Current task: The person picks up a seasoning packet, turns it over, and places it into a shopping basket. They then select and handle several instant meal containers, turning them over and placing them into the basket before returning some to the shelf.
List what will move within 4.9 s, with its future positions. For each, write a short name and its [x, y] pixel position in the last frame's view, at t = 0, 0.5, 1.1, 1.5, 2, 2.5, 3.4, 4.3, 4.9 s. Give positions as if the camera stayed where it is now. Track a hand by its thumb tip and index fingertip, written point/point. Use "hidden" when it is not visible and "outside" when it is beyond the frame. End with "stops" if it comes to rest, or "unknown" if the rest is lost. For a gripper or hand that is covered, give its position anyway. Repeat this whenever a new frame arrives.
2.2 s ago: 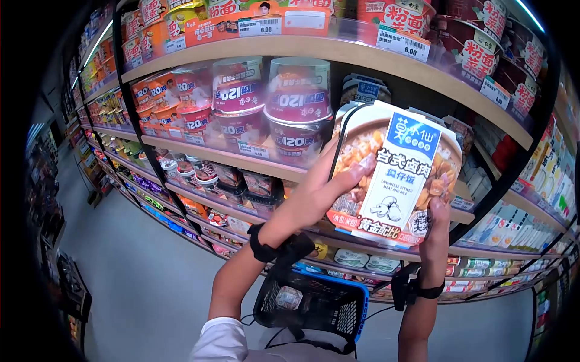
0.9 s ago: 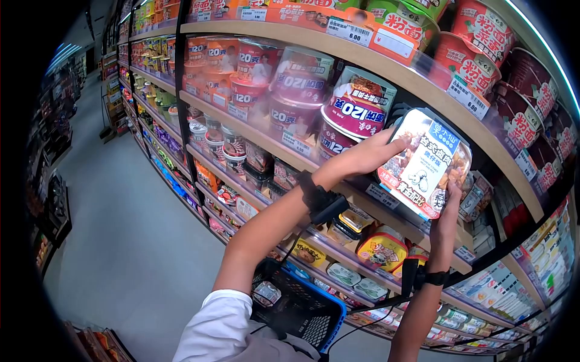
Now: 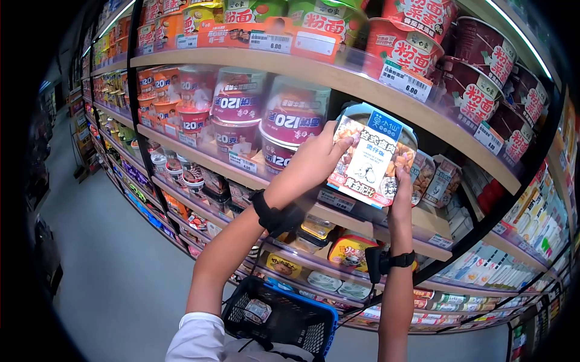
blue-label braised pork rice box: [372, 158] [367, 162] [367, 165] [368, 164] [365, 172] [363, 176] [362, 177] [361, 171] [359, 172]
left hand: [347, 139]/[338, 128] [348, 143]/[337, 128] [355, 166]/[334, 128] [356, 166]/[338, 125] [349, 181]/[327, 146] [345, 151]/[335, 138] [356, 164]/[339, 137] [358, 206]/[370, 185] [350, 209]/[363, 188]
right hand: [400, 166]/[388, 159] [389, 169]/[384, 161] [384, 168]/[384, 162] [385, 170]/[386, 159] [378, 183]/[392, 170] [406, 153]/[384, 153] [398, 156]/[386, 155] [380, 122]/[379, 122] [387, 121]/[390, 115]

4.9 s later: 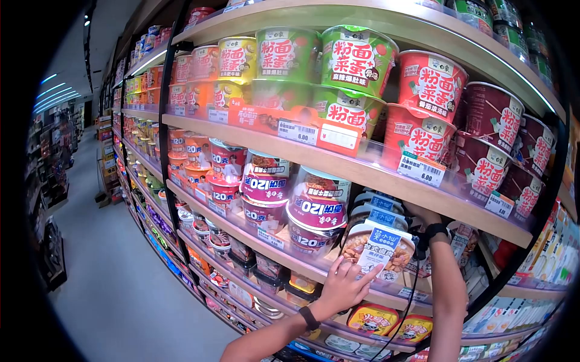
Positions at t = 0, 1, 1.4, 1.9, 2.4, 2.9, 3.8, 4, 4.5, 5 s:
orange-label braised chicken rice box: [423, 249] [436, 258] [430, 268] stops
left hand: [368, 284]/[381, 266] [363, 282]/[377, 267] [362, 282]/[376, 267] [359, 284]/[367, 272] [352, 290]/[356, 283] [259, 338]/[255, 326] outside/[240, 354] outside/[240, 359] outside outside
right hand: [405, 195]/[409, 188] [447, 246]/[453, 239] [432, 258]/[443, 241] outside outside outside outside outside outside outside

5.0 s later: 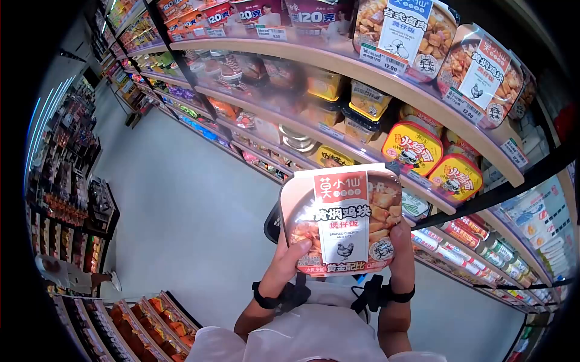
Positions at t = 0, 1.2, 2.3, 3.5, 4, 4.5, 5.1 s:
orange-label braised chicken rice box: [342, 222] [482, 195] [547, 60] [394, 225] [391, 233] [381, 245] [387, 248]
left hand: [306, 240]/[303, 205] [454, 188]/[464, 139] unknown
right hand: [390, 229]/[379, 198] [491, 224]/[486, 213] [562, 105]/[557, 103] [436, 225]/[422, 226] [430, 235]/[418, 234] [420, 245]/[411, 250] [423, 249]/[413, 251]

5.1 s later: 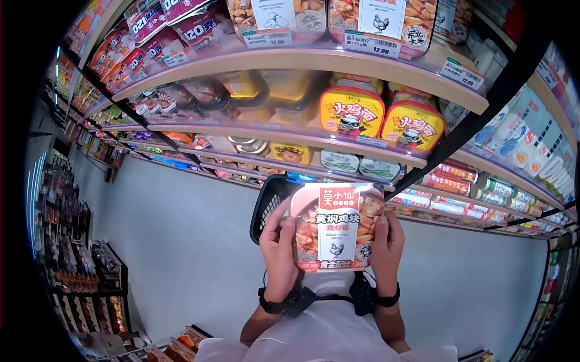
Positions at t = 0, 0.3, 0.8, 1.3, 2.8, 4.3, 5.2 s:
orange-label braised chicken rice box: [384, 13] [384, 13] [384, 13] [384, 13] [384, 13] [384, 13] [404, 4]
orange-label braised chicken rice box: [337, 227] [341, 230] [342, 233] [341, 236] [347, 228] [315, 215] [300, 218]
left hand: [290, 218]/[289, 200] [293, 225]/[291, 204] [295, 228]/[290, 204] [293, 233]/[289, 212] [308, 236]/[297, 204] [288, 223]/[291, 209] [276, 231]/[275, 219]
right hand: [382, 217]/[374, 222] [388, 218]/[378, 225] [392, 217]/[379, 226] [387, 223]/[377, 223] [399, 220]/[391, 212] [394, 191]/[393, 176] [404, 4]/outside

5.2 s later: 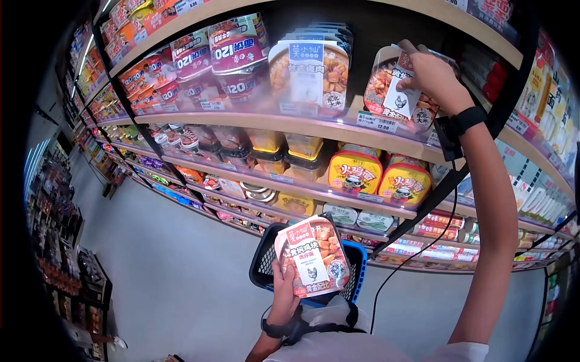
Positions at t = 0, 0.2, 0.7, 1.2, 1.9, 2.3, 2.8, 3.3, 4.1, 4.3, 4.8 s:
orange-label braised chicken rice box: [403, 87] [422, 91] [441, 94] [435, 76] stops
orange-label braised chicken rice box: [311, 257] [311, 258] [314, 260] [317, 231] [451, 78] [456, 91] [447, 119] hidden hidden hidden hidden
red-label mushroom beef rice box: hidden hidden hidden hidden hidden hidden hidden hidden [289, 262] [281, 260] [265, 276]
left hand: [290, 266]/[289, 257] [288, 265]/[287, 257] [290, 265]/[286, 253] [281, 244]/[267, 226] [435, 86]/[412, 53] [439, 105]/[417, 83] [411, 145]/[411, 115] [252, 252]/[245, 243] [259, 262]/[255, 258] [256, 254]/[249, 247] [258, 302]/[257, 280]
right hand: [403, 87]/[401, 48] [429, 90]/[418, 50] [448, 89]/[438, 55] [346, 256]/[352, 237] [475, 104]/[487, 96] [433, 138]/[443, 116] [420, 152]/[438, 131] [295, 265]/[297, 268] [293, 264]/[296, 270] [289, 259]/[294, 262] [271, 256]/[283, 250]

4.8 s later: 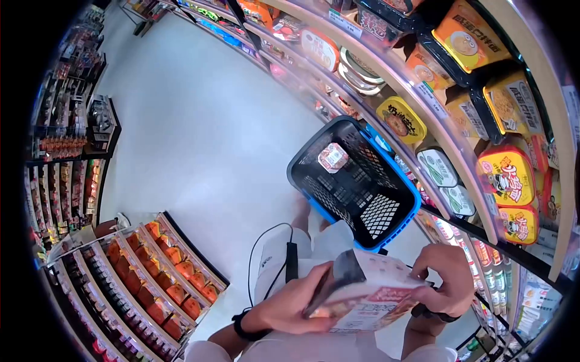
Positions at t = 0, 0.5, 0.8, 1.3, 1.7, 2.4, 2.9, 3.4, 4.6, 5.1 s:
red-label mushroom beef rice box: [367, 297] [378, 288] [465, 289] [494, 292] [486, 303] [463, 313] [458, 317] [447, 313] [438, 294] [441, 294]
left hand: [334, 323]/[335, 265] [324, 309]/[330, 248] outside/[434, 256] [457, 346]/[463, 266] [449, 351]/[454, 277] [413, 347]/[433, 331] [411, 357]/[425, 322] [398, 359]/[407, 302] [391, 339]/[404, 284] [391, 336]/[402, 287]
right hand: [407, 300]/[418, 277] [400, 344]/[426, 275] [460, 303]/[450, 277] [482, 329]/[487, 301] [465, 346]/[471, 314] [446, 354]/[452, 315] [442, 356]/[450, 320] [426, 345]/[441, 328] [420, 341]/[458, 290] [430, 336]/[462, 295]

